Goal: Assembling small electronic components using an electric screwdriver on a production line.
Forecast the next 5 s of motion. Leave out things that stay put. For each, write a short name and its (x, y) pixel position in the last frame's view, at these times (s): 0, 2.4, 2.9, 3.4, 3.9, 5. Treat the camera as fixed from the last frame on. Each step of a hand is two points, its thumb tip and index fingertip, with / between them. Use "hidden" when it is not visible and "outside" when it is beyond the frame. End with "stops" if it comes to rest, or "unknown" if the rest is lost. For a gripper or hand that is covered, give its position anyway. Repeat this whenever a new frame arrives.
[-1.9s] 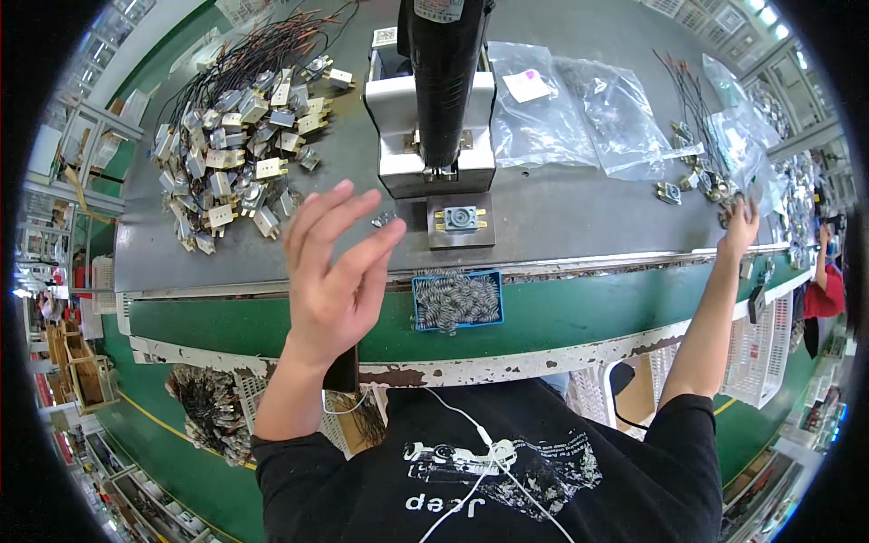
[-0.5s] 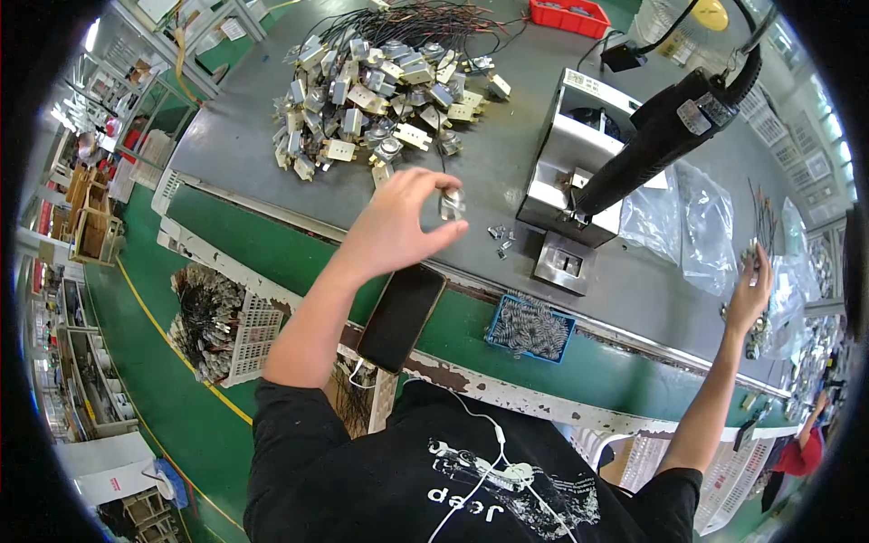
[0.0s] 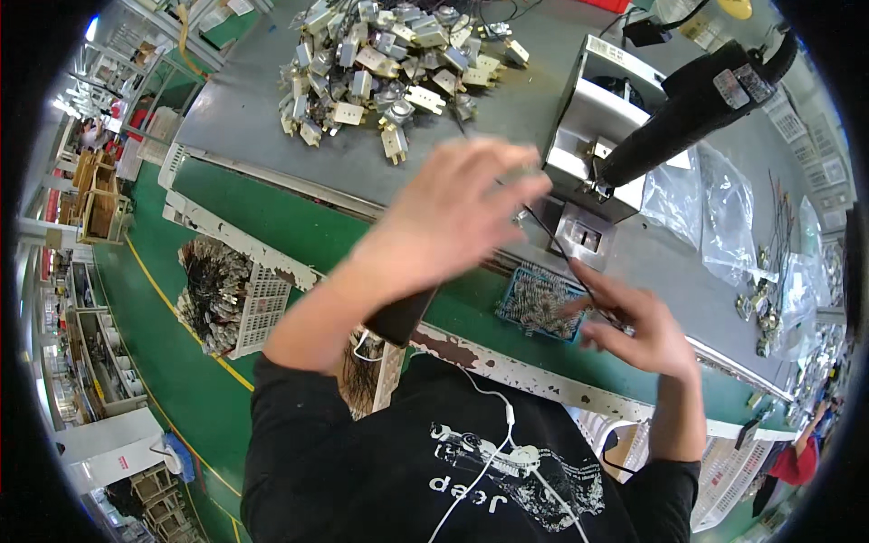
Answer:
black electric screwdriver: (686, 109) (748, 206) (739, 212) (722, 202) (718, 203) (737, 226)
metal valve component with wire: (611, 315) (587, 238) (590, 239) (592, 238) (592, 239) (602, 242)
left hand: (517, 239)/(542, 194) (576, 247)/(587, 232) (578, 248)/(589, 231) (579, 246)/(595, 231) (582, 248)/(595, 233) (604, 245)/(604, 233)
right hand: (589, 329)/(577, 262) (814, 205)/(792, 115) (772, 212)/(767, 130) (689, 175)/(743, 134) (677, 168)/(707, 144) (763, 208)/(736, 154)

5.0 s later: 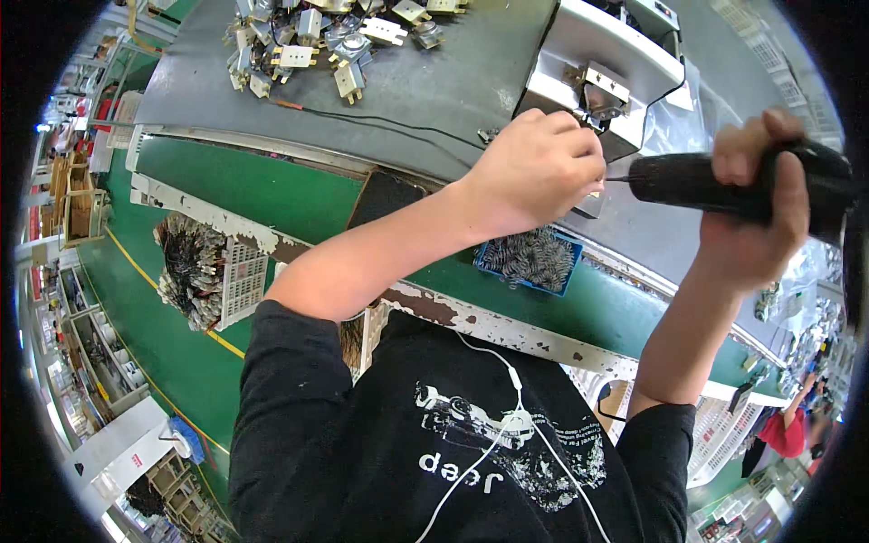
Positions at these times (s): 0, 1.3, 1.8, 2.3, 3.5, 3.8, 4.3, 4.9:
black electric screwdriver: (747, 183) (694, 112) (698, 111) (738, 139) (731, 109) stops
metal valve component with wire: (592, 187) (576, 178) (578, 179) (576, 155) (534, 171) (542, 176) (537, 164) (536, 165)
left hand: (594, 191)/(594, 177) (565, 191)/(568, 164) (566, 190)/(563, 162) (558, 169)/(574, 144) (517, 187)/(539, 155) (524, 192)/(543, 161) (524, 181)/(539, 151) (524, 182)/(541, 153)
right hand: (789, 171)/(756, 101) (648, 121)/(698, 5) (626, 110)/(685, 16) (755, 92)/(771, 64) (595, 254)/(591, 218) (720, 219)/(727, 204) (716, 189)/(723, 186) (729, 212)/(734, 202)

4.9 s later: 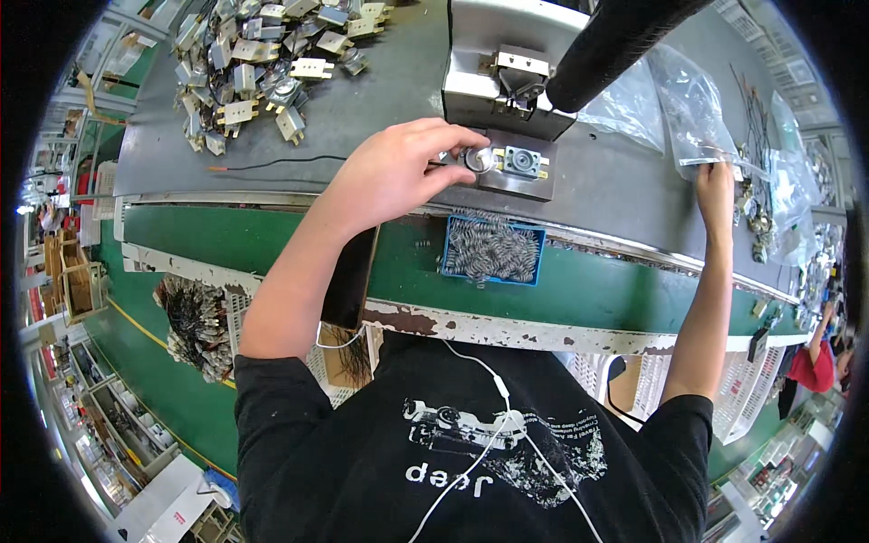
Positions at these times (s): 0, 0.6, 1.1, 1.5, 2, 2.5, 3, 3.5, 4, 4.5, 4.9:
black electric screwdriver: (618, 41) (618, 41) (618, 41) (618, 41) (629, 35) (653, 52) (642, 90) (636, 81) (635, 80) (631, 90) (636, 91)
metal valve component with wire: (478, 159) (492, 164) (488, 163) (489, 164) (520, 158) (527, 163) (529, 163) (533, 163) stops
left hand: (469, 179)/(480, 146) (478, 181)/(492, 149) (472, 182)/(485, 147) (474, 183)/(487, 147) (512, 170)/(518, 143) (519, 177)/(523, 150) (517, 179)/(520, 152) (523, 177)/(516, 150) stops
right hand: (704, 158)/(706, 147) (650, 171)/(648, 147) (549, 169)/(543, 154) (546, 173)/(541, 157) outside (654, 14)/outside (648, 47)/outside (603, 35)/(613, 13) (590, 41)/outside (608, 39)/outside (616, 47)/(659, 8)

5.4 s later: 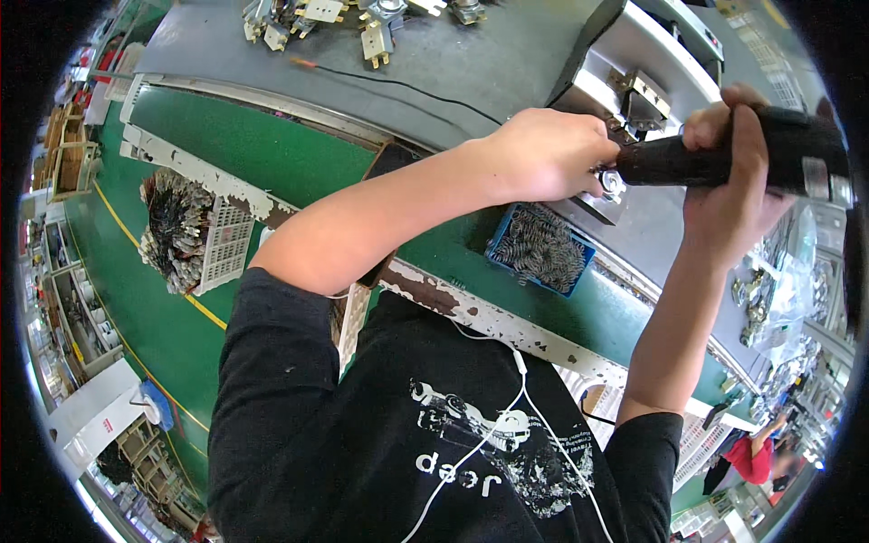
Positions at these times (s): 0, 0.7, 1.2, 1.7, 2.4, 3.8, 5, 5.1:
black electric screwdriver: (740, 153) (732, 147) (727, 139) (772, 164) (766, 132) (748, 182) (743, 153) (746, 145)
metal valve component with wire: (610, 182) (604, 183) (605, 182) (606, 185) (607, 185) (606, 183) (579, 184) (545, 107)
left hand: (595, 190)/(591, 168) (593, 190)/(595, 162) (596, 194)/(593, 160) (591, 193)/(602, 172) (591, 191)/(603, 171) (594, 195)/(604, 169) (571, 199)/(595, 184) (474, 123)/(483, 108)
right hand: (724, 113)/(751, 72) (710, 106)/(742, 77) (700, 96)/(717, 74) unknown

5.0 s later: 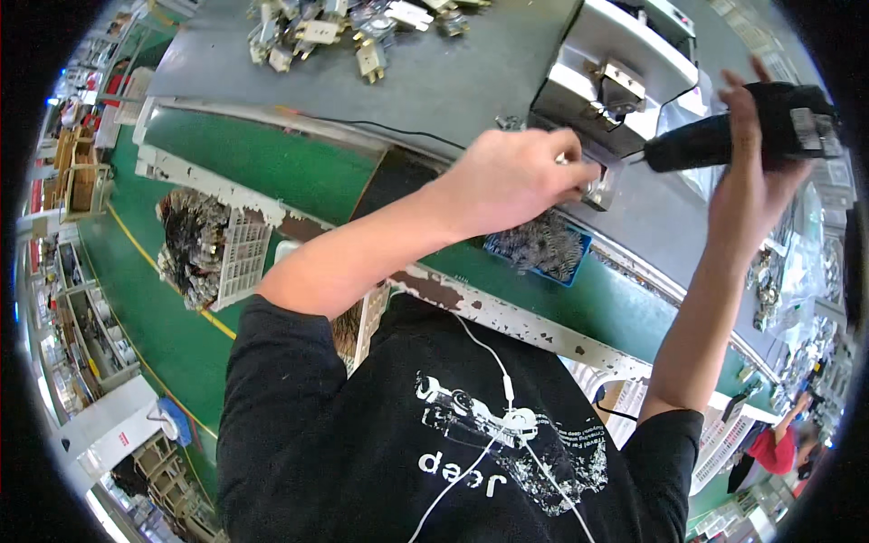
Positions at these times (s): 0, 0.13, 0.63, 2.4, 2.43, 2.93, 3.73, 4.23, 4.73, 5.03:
black electric screwdriver: (740, 132) (743, 124) (753, 100) (753, 100) (753, 100) (753, 100) (771, 153) (777, 180) (743, 174) (742, 165)
metal valve component with wire: (576, 168) (533, 94) hidden hidden hidden hidden hidden hidden hidden hidden
metal valve component with wire: hidden hidden hidden (638, 172) (631, 173) (597, 162) (606, 170) stops
left hand: (569, 184)/(591, 168) (468, 113)/(477, 99) (251, 244)/(236, 232) (513, 128)/(542, 117) (503, 125)/(530, 114) (537, 152)/(537, 140) (587, 177)/(600, 163) (588, 181)/(604, 161) stops

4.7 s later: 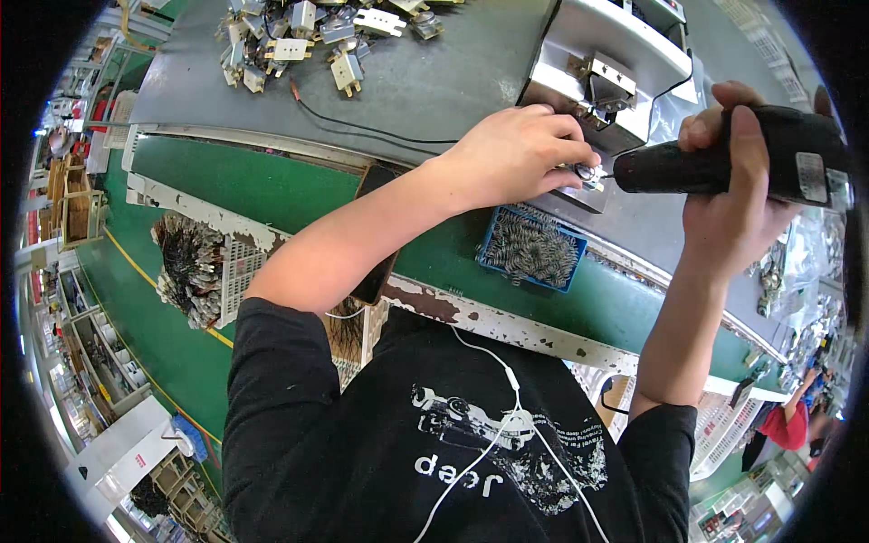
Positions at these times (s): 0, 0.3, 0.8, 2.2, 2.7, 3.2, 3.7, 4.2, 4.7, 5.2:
black electric screwdriver: (733, 160) (731, 150) (731, 146) (766, 206) (717, 125) (706, 98) (695, 72) (697, 97) (750, 121) (759, 78)
metal valve component with wire: (588, 174) (588, 173) (589, 175) (585, 175) (583, 171) (585, 171) (584, 171) (589, 174) (590, 154) (572, 209)
left hand: (573, 185)/(590, 163) (573, 183)/(592, 165) (576, 184)/(588, 166) (631, 62)/(636, 41) (570, 184)/(575, 156) (570, 182)/(573, 155) (568, 181)/(570, 155) (568, 182)/(572, 152) (568, 163)/(582, 134) (545, 217)/(564, 192)
right hand: (738, 116)/(772, 75) (711, 106)/(774, 64) (692, 73)/(720, 81) unknown

